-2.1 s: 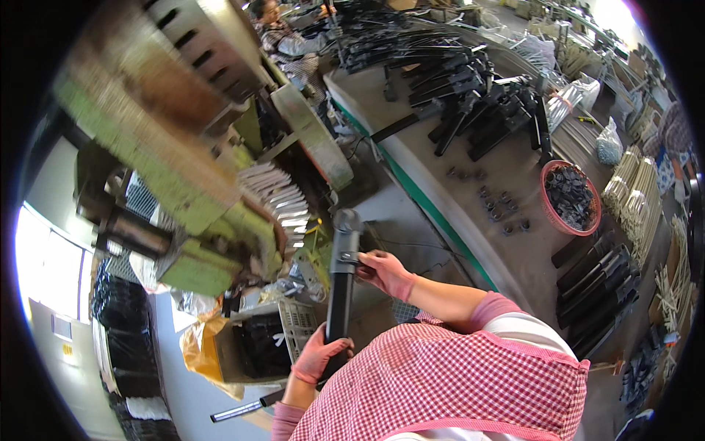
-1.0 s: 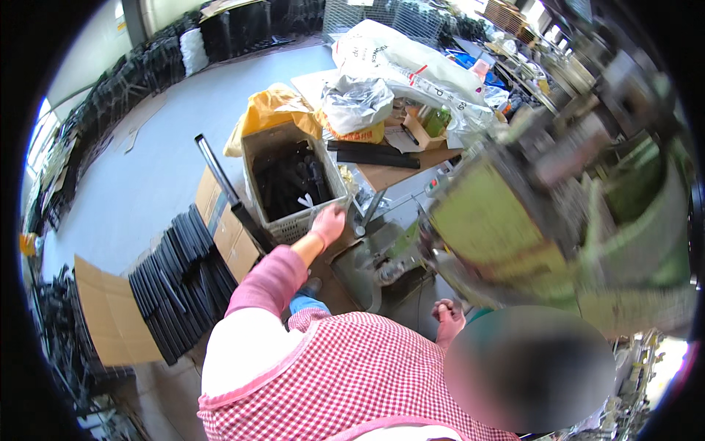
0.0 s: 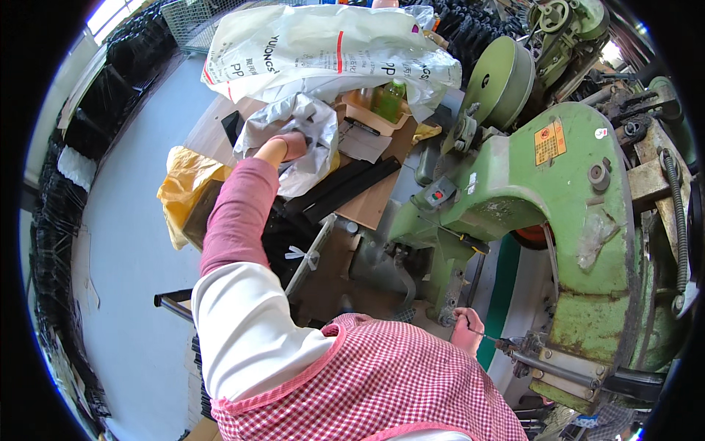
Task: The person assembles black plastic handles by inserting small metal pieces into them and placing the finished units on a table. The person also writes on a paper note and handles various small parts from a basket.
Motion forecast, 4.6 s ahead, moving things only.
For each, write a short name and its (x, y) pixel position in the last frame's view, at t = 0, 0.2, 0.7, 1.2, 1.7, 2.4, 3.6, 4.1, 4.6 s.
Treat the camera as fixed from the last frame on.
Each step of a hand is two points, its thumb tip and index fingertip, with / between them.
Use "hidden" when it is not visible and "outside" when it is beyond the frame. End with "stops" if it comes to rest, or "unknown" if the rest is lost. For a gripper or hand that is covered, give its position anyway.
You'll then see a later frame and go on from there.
crumpled white sack: (291, 141) (289, 139) (286, 148) (288, 143) (292, 137) (283, 157) stops
handful of small metal rivets: hidden hidden hidden hidden (285, 142) (252, 136) hidden hidden hidden
left hand: (285, 154)/(284, 152) (295, 138)/(294, 139) (292, 155)/(292, 154) (297, 141)/(297, 140) (289, 130)/(285, 124) (259, 122)/(259, 121) unknown
right hand: (463, 315)/(457, 312) (464, 321)/(457, 317) (465, 321)/(458, 316) (465, 318)/(459, 314) (467, 313)/(460, 311) (469, 307)/(463, 305) (456, 302)/(455, 296) (503, 402)/(505, 409) (500, 425)/(500, 425)

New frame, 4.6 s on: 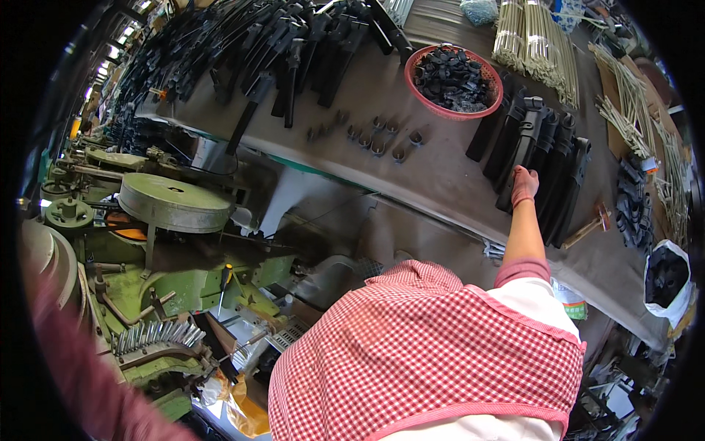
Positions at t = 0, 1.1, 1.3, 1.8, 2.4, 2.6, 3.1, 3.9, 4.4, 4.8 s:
black tube handle with grey head: (522, 152) (351, 180) (325, 210) (270, 328) (247, 335) (248, 342) (240, 359) (246, 345) (246, 361) (283, 270)
small grey plastic lever: (416, 139) (410, 131) (370, 130) (215, 248) (226, 379) (226, 377) (214, 361) (218, 351) (215, 357) (257, 261)
left hand: outside (363, 233)/(352, 214) (325, 266)/(310, 239) (298, 344)/(266, 315) (285, 348)/(245, 341) (285, 350)/(245, 346) (260, 352)/(228, 352) (267, 344)/(246, 343) (286, 379)/(277, 365) (303, 323)/(292, 309)
right hand: (517, 168)/(520, 166) (415, 146)/(416, 137) (386, 129)/(382, 124) (252, 218)/(246, 205) (268, 320)/(268, 312) (260, 323)/(263, 319) (235, 322)/(238, 318) (243, 318)/(250, 316) (248, 291)/(254, 289) (289, 287)/(289, 293)

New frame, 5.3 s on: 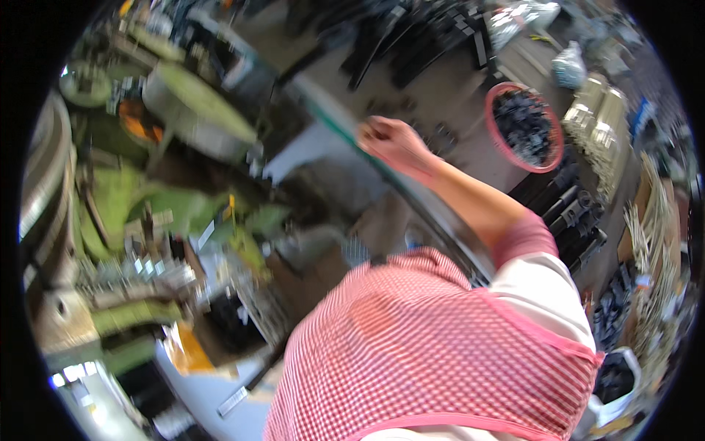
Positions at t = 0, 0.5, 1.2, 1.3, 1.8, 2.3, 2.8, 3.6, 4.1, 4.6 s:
black tube handle with grey head: hidden hidden hidden hidden hidden hidden hidden hidden (558, 239) (554, 225)
left hand: (324, 330)/(323, 314) (331, 360)/(331, 333) (320, 371)/(319, 351) (319, 375)/(319, 354) (316, 375)/(320, 355) (312, 379)/(322, 363) (301, 314)/(312, 320) (373, 308)/(385, 277) (326, 313)/(342, 312) (342, 235)/(360, 228)
right hand: (361, 140)/(369, 144) (434, 318)/(429, 305) (440, 300)/(437, 290) (446, 299)/(441, 291) (475, 315)/(469, 315) (434, 268)/(431, 283) (360, 249)/(362, 252) (390, 204)/(376, 213) (449, 252)/(439, 246) (548, 227)/(559, 233)

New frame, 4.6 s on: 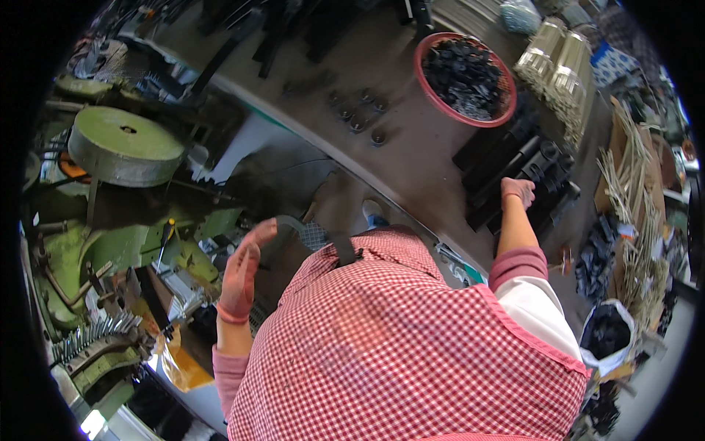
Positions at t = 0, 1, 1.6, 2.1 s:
black tube handle with grey head: (518, 182) (217, 192) (191, 343) (180, 365)
small grey plastic lever: (378, 138) (379, 141) (151, 241) (215, 322)
left hand: (255, 247)/(276, 233) (273, 227)/(254, 214) (252, 325)/(209, 306) (231, 345)/(207, 330)
right hand: (511, 184)/(525, 189) (373, 146)/(381, 138) (156, 247)/(157, 237) (219, 333)/(219, 322)

